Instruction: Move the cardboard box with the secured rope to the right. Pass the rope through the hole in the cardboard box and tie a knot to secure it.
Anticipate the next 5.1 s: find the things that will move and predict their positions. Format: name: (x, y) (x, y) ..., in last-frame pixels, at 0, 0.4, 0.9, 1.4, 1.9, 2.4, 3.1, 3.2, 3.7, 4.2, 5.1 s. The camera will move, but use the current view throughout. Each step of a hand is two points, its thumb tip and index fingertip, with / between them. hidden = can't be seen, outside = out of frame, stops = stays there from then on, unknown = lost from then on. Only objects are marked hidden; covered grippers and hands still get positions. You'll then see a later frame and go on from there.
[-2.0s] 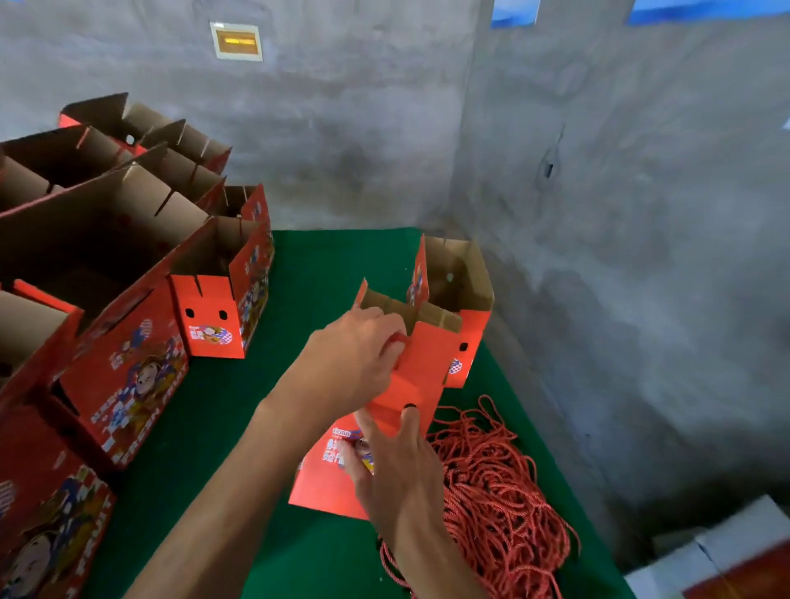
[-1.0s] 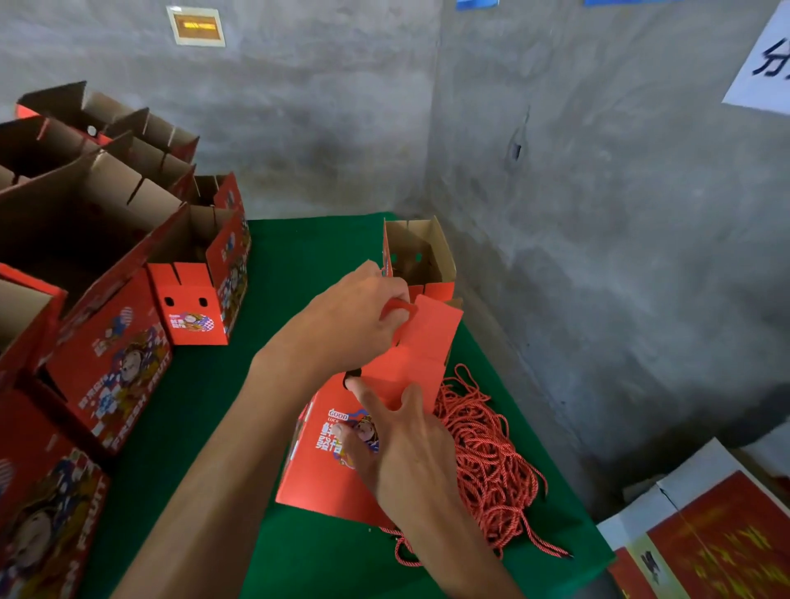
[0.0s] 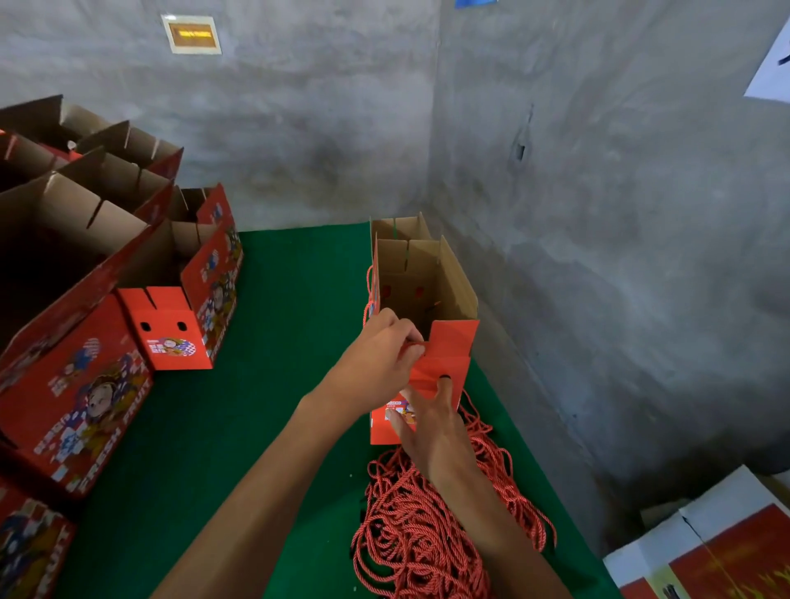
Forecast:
red cardboard fruit box: (423, 331) (420, 312) (414, 310) (412, 296) stops
red cardboard fruit box: (59, 257) (59, 257) (59, 257) (59, 257) (59, 257) (6, 254) (59, 208) (100, 211) (225, 415) (225, 470) (204, 521)
left hand: (419, 344)/(419, 343) (417, 332)/(419, 334) (400, 330)/(401, 305) (322, 342)/(318, 321) (150, 336)/(143, 310) outside (110, 240)/(110, 203) (154, 225)/(154, 207) (312, 316)/(284, 327) (280, 395)/(266, 363) (223, 481)/(233, 471)
right hand: (393, 407)/(397, 377) (402, 384)/(404, 359) (395, 381)/(397, 362) (406, 346)/(406, 337) (185, 323)/(198, 314) (35, 298)/(36, 300) (141, 203)/(117, 191) (183, 208)/(161, 201) (289, 392)/(269, 386) (301, 430)/(286, 445) (286, 479)/(283, 478)

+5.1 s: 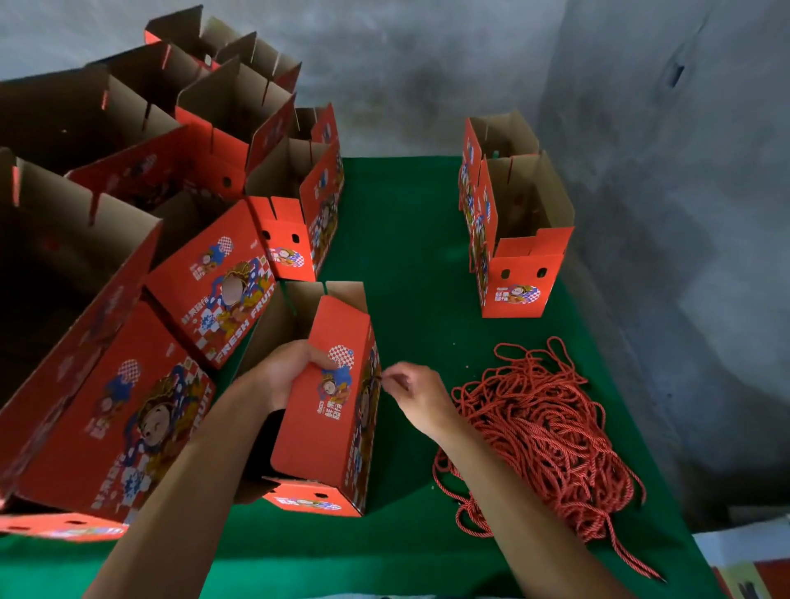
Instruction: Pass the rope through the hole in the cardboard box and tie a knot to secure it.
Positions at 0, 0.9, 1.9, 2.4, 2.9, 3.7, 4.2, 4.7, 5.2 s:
red cardboard fruit box: (315, 401) (304, 404) (305, 400) (295, 396) (269, 403) (278, 404) stops
red rope handle: (380, 377) (373, 374) (404, 424) (381, 455) (356, 416) (343, 421) (361, 445) (359, 435) (368, 426)
left hand: (336, 370)/(342, 365) (360, 369)/(359, 376) (346, 397)/(351, 395) (326, 391)/(330, 397) (271, 392)/(290, 395) (289, 369)/(318, 409) (339, 426)/(336, 428) (331, 421)/(332, 425) (309, 431)/(313, 442)
right hand: (385, 382)/(382, 382) (371, 380)/(368, 373) (413, 424)/(419, 438) (389, 432)/(407, 427) (352, 414)/(350, 411) (333, 425)/(331, 433) (371, 442)/(378, 445) (418, 486)/(434, 483) (377, 392)/(376, 389)

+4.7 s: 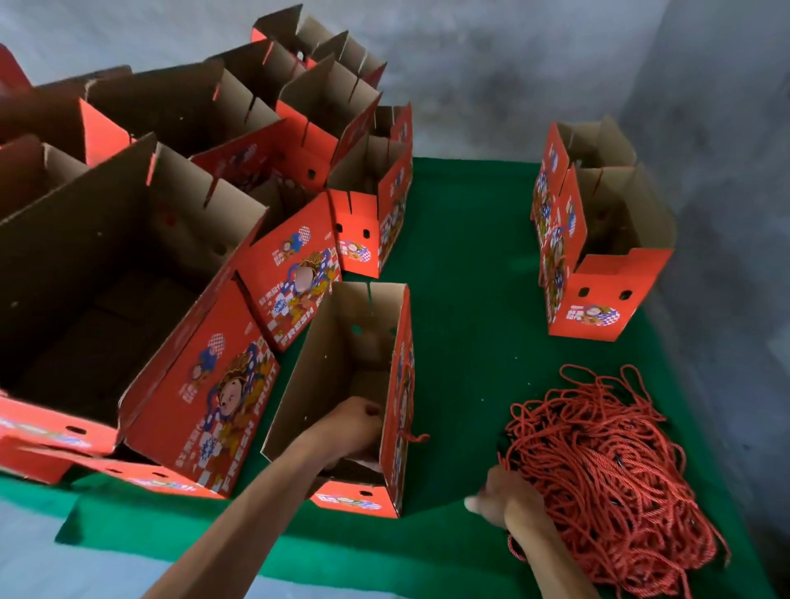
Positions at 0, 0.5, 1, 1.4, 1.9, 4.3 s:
red cardboard fruit box: (352, 395) (353, 394) (350, 396) (350, 396) (382, 389) (376, 402)
red rope handle: (416, 437) (425, 430) (445, 427) (440, 423) (462, 419) hidden
left hand: (399, 421)/(398, 425) (375, 427)/(377, 438) (291, 356)/(324, 351) (299, 346)/(309, 355) (318, 359)/(329, 348) (422, 356)/(431, 393)
right hand: (471, 500)/(491, 500) (444, 398)/(441, 394) (435, 469)/(445, 436) (421, 472)/(430, 469) (468, 423)/(467, 428) (469, 420)/(465, 402)

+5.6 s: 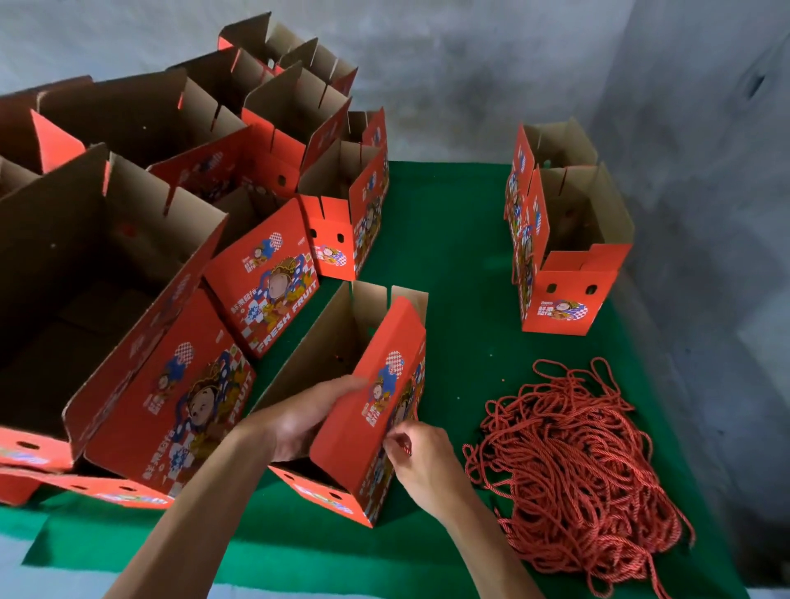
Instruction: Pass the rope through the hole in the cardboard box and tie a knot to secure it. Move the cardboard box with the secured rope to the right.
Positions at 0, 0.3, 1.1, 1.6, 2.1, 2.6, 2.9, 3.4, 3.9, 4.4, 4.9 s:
red cardboard fruit box: (352, 401) (348, 399) (397, 362) (474, 349) (498, 352) (543, 377) (560, 384) (600, 403) (629, 354) (591, 292) (578, 256)
red rope handle: hidden hidden hidden hidden (431, 326) (457, 324) (465, 328) (485, 340) (524, 337) (509, 295) (510, 266)
left hand: (370, 374)/(377, 403) (388, 428)/(375, 436) (444, 383)/(442, 390) (554, 346)/(532, 374) (532, 364)/(582, 342) (612, 371)/(700, 360) (630, 384)/(722, 373) (680, 413)/(780, 409) (702, 374)/(760, 344) (652, 310)/(696, 283) (589, 290)/(605, 275)

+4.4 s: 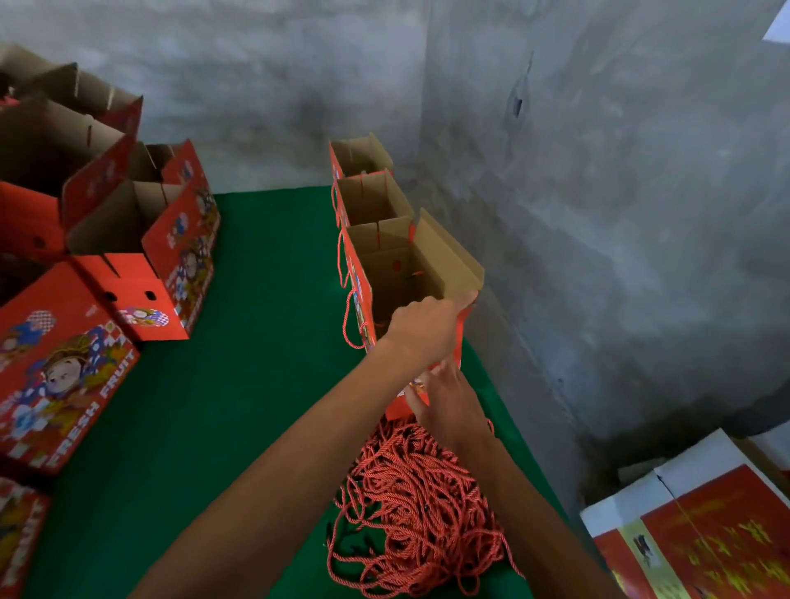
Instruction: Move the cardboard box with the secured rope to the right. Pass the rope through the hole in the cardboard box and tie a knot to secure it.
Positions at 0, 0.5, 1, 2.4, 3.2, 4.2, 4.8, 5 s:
red cardboard fruit box: (411, 306) (398, 272) (396, 281) stops
red cardboard fruit box: (20, 537) (20, 537) (20, 537) outside (149, 544) (116, 553) (126, 549) (126, 548)
red rope handle: (348, 321) (348, 290) (345, 303) stops
red rope handle: hidden hidden hidden (212, 455) (294, 471) (267, 504) (268, 519) (268, 522)
left hand: (448, 319)/(475, 288) (398, 310)/(411, 293) (333, 384)/(339, 370) outside (236, 433)/(241, 435) (139, 464)/(177, 470) (157, 459)/(184, 470) (172, 427)/(201, 454)
right hand: (405, 385)/(408, 369) (401, 348)/(395, 326) (394, 401)/(395, 379) (213, 399)/(207, 402) (342, 465)/(348, 486) (238, 465)/(226, 465) (231, 448)/(224, 458) (228, 450)/(223, 461)

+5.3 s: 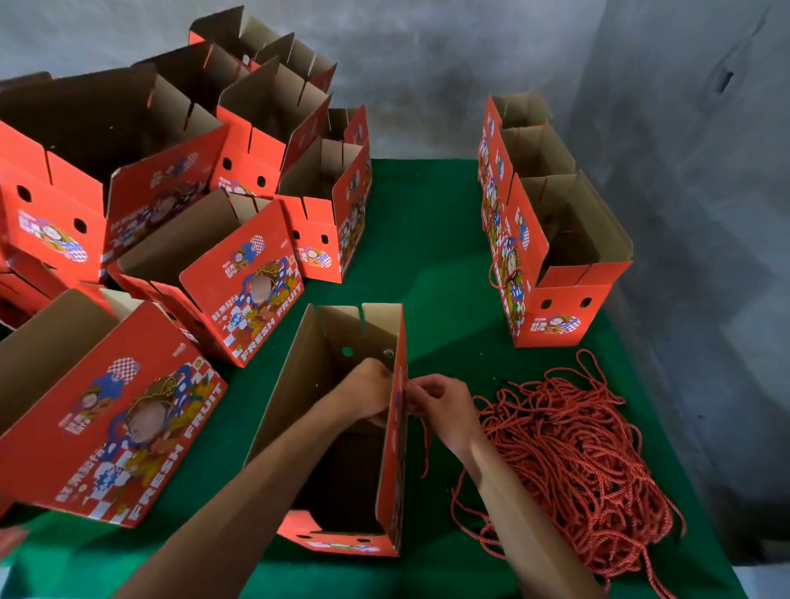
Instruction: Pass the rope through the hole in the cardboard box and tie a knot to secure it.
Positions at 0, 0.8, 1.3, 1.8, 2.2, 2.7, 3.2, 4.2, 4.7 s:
red cardboard fruit box: (339, 430) (344, 421) (327, 421) (320, 418) (316, 420) (327, 417) (319, 416) (334, 415) (409, 371)
red rope handle: (425, 445) (428, 466) (425, 477) (403, 434) (401, 430) (405, 426) (404, 411) (431, 354) hidden
left hand: (406, 388)/(402, 397) (426, 427)/(420, 422) (377, 437)/(373, 432) (332, 421)/(342, 415) (346, 407)/(354, 411) (385, 417)/(391, 438) (367, 449)/(365, 430) (292, 359)/(307, 358) (356, 346)/(361, 344)
right hand: (405, 385)/(402, 394) (466, 463)/(465, 471) (467, 480)/(475, 487) (379, 456)/(375, 446) (378, 442)/(373, 443) (390, 446)/(389, 446) (411, 419)/(405, 424) (462, 316)/(455, 319) (530, 327)/(524, 326)

